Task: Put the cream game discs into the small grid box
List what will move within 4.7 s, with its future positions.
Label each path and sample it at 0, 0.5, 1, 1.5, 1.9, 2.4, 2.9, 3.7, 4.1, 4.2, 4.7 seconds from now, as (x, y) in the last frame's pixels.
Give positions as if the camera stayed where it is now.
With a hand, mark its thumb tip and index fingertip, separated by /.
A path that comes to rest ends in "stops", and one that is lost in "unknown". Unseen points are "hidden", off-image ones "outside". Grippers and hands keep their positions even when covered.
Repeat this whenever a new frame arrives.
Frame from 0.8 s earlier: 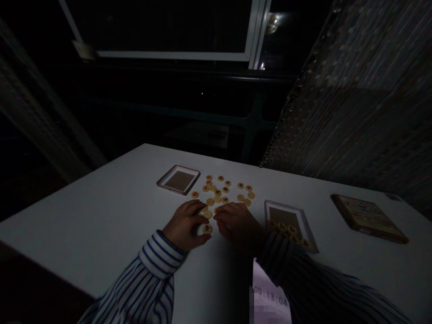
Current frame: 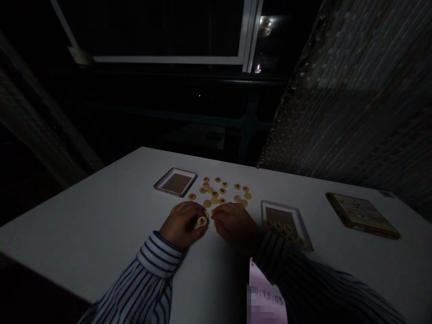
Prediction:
cream game disc with black character: (203, 221) (203, 215) (209, 211) (238, 213) (256, 214) (272, 204) (271, 212) (275, 216) (279, 216) (279, 217) (285, 217)
left hand: (203, 227)/(205, 217) (205, 220)/(204, 212) (216, 216)/(211, 208) (245, 220)/(238, 209) (262, 219)/(257, 209) (276, 210)/(272, 199) (273, 216)/(270, 206) (274, 222)/(275, 211) (281, 222)/(279, 215) (282, 222)/(281, 216) (285, 220)/(286, 215)
right hand: (217, 222)/(212, 220) (224, 212)/(219, 210) (248, 206)/(241, 202) (269, 211)/(261, 206) (281, 215)/(271, 210) (290, 211)/(280, 207) (292, 210)/(283, 206) (286, 221)/(279, 213) (288, 222)/(282, 216) (289, 221)/(283, 217) (293, 225)/(287, 219)

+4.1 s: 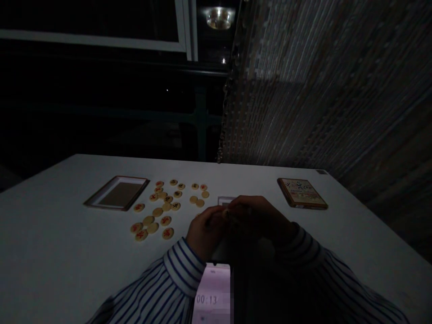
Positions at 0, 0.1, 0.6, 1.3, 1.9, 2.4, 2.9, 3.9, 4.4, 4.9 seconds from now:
cream game disc with black character: (226, 212) (226, 213) (231, 212) (232, 216) (233, 216) (240, 211) (248, 207) (251, 213) (251, 217) (251, 216)
left hand: (228, 218)/(228, 211) (229, 218)/(229, 211) (231, 216)/(233, 210) (231, 216)/(231, 214) (230, 216)/(231, 214) (220, 213)/(219, 208) (215, 216)/(218, 208) (217, 221)/(223, 212) stops
right hand: (233, 217)/(230, 212) (234, 216)/(230, 212) (237, 219)/(233, 214) (237, 222)/(231, 215) (233, 228)/(234, 219) (244, 218)/(240, 208) (249, 212)/(245, 203) (255, 218)/(249, 210) (254, 219)/(250, 214) (254, 218)/(250, 215)

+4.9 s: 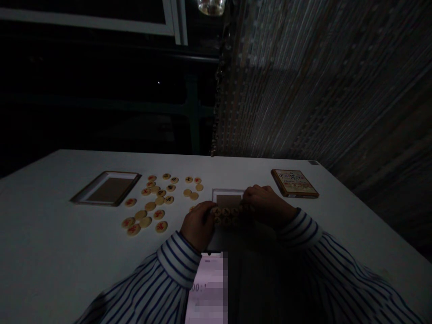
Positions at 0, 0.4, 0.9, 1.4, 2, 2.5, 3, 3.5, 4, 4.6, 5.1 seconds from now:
left hand: (211, 213)/(216, 205) (211, 213)/(216, 205) (211, 214)/(217, 206) (211, 213)/(217, 205) (211, 213)/(217, 205) (211, 213)/(217, 206) (211, 214)/(217, 206) (211, 213)/(215, 204) (211, 210)/(215, 203) (207, 199)/(207, 192) (165, 184)/(165, 178)
right hand: (248, 208)/(244, 206) (247, 209)/(245, 208) (248, 209)/(247, 211) (249, 211)/(247, 211) (249, 209)/(246, 211) (249, 210)/(246, 210) (249, 209)/(246, 210) (250, 200)/(250, 202) (248, 195)/(250, 198) (247, 190)/(245, 191) (226, 187)/(223, 187)

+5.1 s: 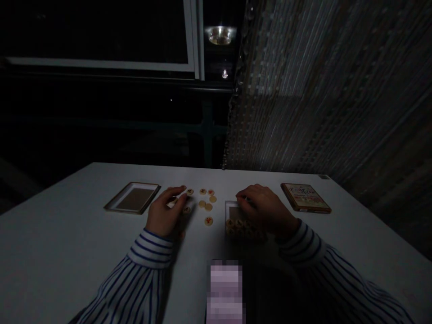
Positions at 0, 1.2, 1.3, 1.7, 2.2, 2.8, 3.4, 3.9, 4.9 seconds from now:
cream game disc with black character: hidden (186, 210) (186, 210) (187, 210) (187, 206) (187, 200) (196, 203) (207, 207) (227, 204)
left hand: (186, 195)/(185, 191) (187, 212)/(187, 208) (187, 213)/(187, 208) (188, 212)/(187, 209) (188, 208)/(188, 200) (188, 203)/(189, 196) (199, 207)/(197, 197) (209, 211)/(207, 202) (233, 209)/(226, 202)
right hand: (241, 200)/(237, 200) (198, 210)/(196, 208) (198, 210)/(196, 208) (199, 211)/(196, 209) (199, 211)/(196, 207) (201, 205)/(199, 204) (221, 198)/(218, 194) (234, 198)/(229, 194) (246, 192)/(240, 187)

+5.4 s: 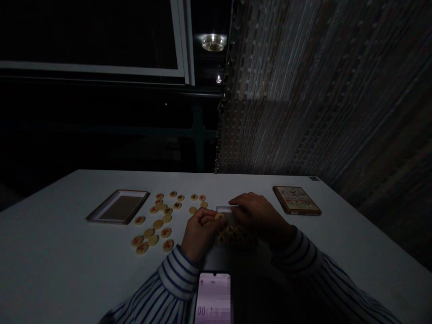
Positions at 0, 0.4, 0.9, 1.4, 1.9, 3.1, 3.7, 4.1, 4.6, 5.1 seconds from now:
cream game disc with black character: (219, 217) (221, 218) (221, 218) (224, 216) (224, 216) (229, 212) (236, 207) (239, 208) (243, 209) (245, 209)
left hand: (226, 219)/(218, 217) (224, 217)/(217, 218) (223, 215)/(218, 217) (223, 215)/(222, 215) (223, 217)/(222, 213) (222, 216)/(221, 214) (213, 221)/(216, 216) (214, 225)/(219, 218) (217, 229)/(221, 219) (218, 229)/(222, 219)
right hand: (234, 208)/(229, 203) (230, 215)/(225, 210) (228, 218)/(223, 216) (230, 215)/(223, 212) (229, 218)/(223, 210) (231, 217)/(227, 208) (239, 212)/(235, 204) (242, 212)/(237, 205) (245, 212)/(241, 206) (246, 213)/(243, 209)

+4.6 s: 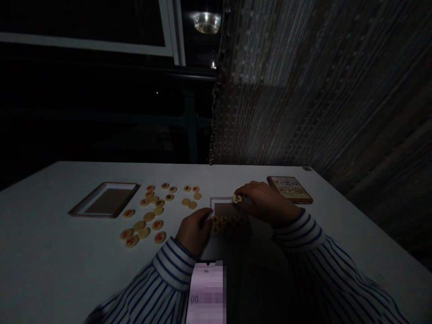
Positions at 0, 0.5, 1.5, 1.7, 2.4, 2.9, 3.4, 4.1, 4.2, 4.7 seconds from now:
cream game disc with black character: (238, 199) (239, 200) (239, 205) stops
right hand: (239, 202)/(235, 196) (240, 203)/(237, 199) (242, 209)/(240, 205) (242, 209)/(239, 206) (242, 209)/(240, 209) (243, 208)/(239, 208) (245, 209)/(241, 211) (245, 210)/(240, 212) (245, 210)/(239, 212) (245, 208)/(239, 207)

